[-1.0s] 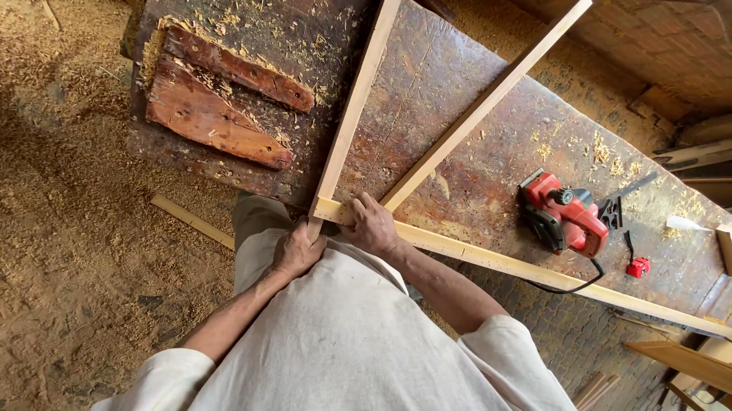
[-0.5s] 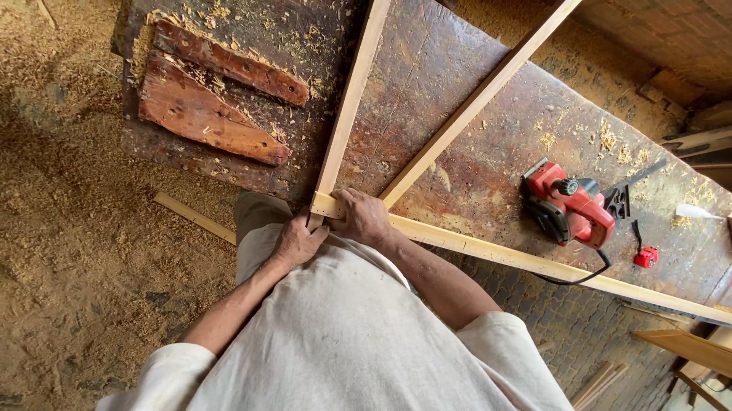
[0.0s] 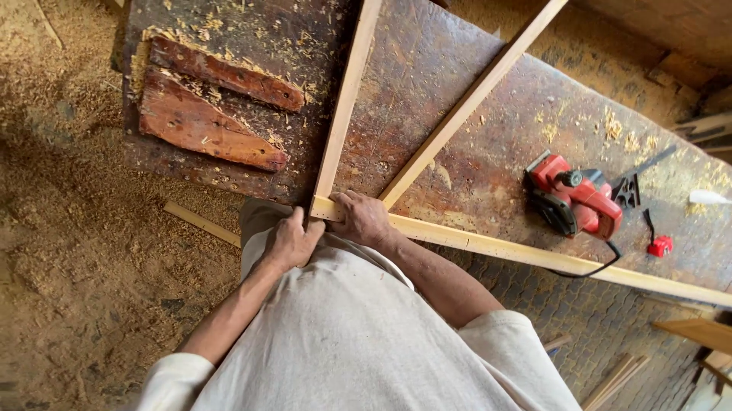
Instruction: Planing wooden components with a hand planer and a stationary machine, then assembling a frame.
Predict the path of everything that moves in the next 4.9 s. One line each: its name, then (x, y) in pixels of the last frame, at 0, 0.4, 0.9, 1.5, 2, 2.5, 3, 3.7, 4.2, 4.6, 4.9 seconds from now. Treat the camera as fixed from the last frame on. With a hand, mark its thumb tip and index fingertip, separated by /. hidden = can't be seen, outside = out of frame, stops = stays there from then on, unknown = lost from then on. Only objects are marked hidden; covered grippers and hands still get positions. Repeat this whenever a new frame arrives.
long pale wooden strip with a rough end: (349, 91) (344, 92) (346, 93) (341, 98) (338, 99) (341, 99) (341, 100) (336, 100) (339, 103) (346, 101) (351, 59)
left hand: (322, 222)/(309, 222) (319, 219)/(302, 189) (322, 218)/(314, 208) (324, 235)/(313, 244) (321, 235)/(309, 243) (327, 237)/(313, 247) (329, 238)/(315, 246) (331, 236)/(320, 237) (331, 244)/(311, 239) (329, 252)/(299, 226) (322, 236)/(312, 229)

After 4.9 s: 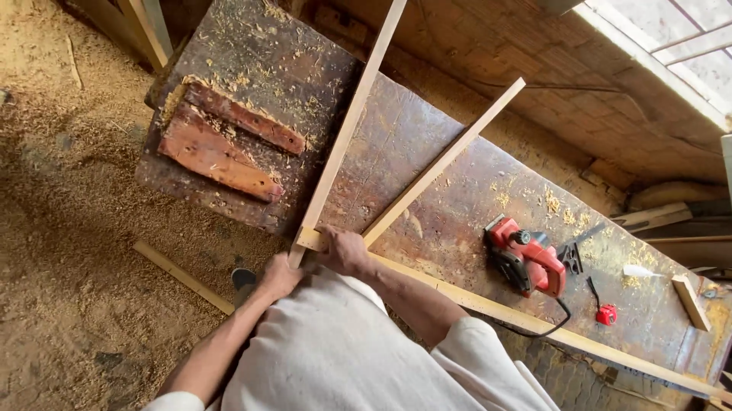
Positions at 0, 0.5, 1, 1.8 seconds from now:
long pale wooden strip with a rough end: (349, 126) (283, 164) (240, 253) outside
left hand: (304, 272)/(294, 266) (212, 315)/(228, 302) outside/(176, 410) outside
right hand: (315, 258)/(319, 231) (318, 260)/(322, 225) (250, 223)/(245, 230) outside

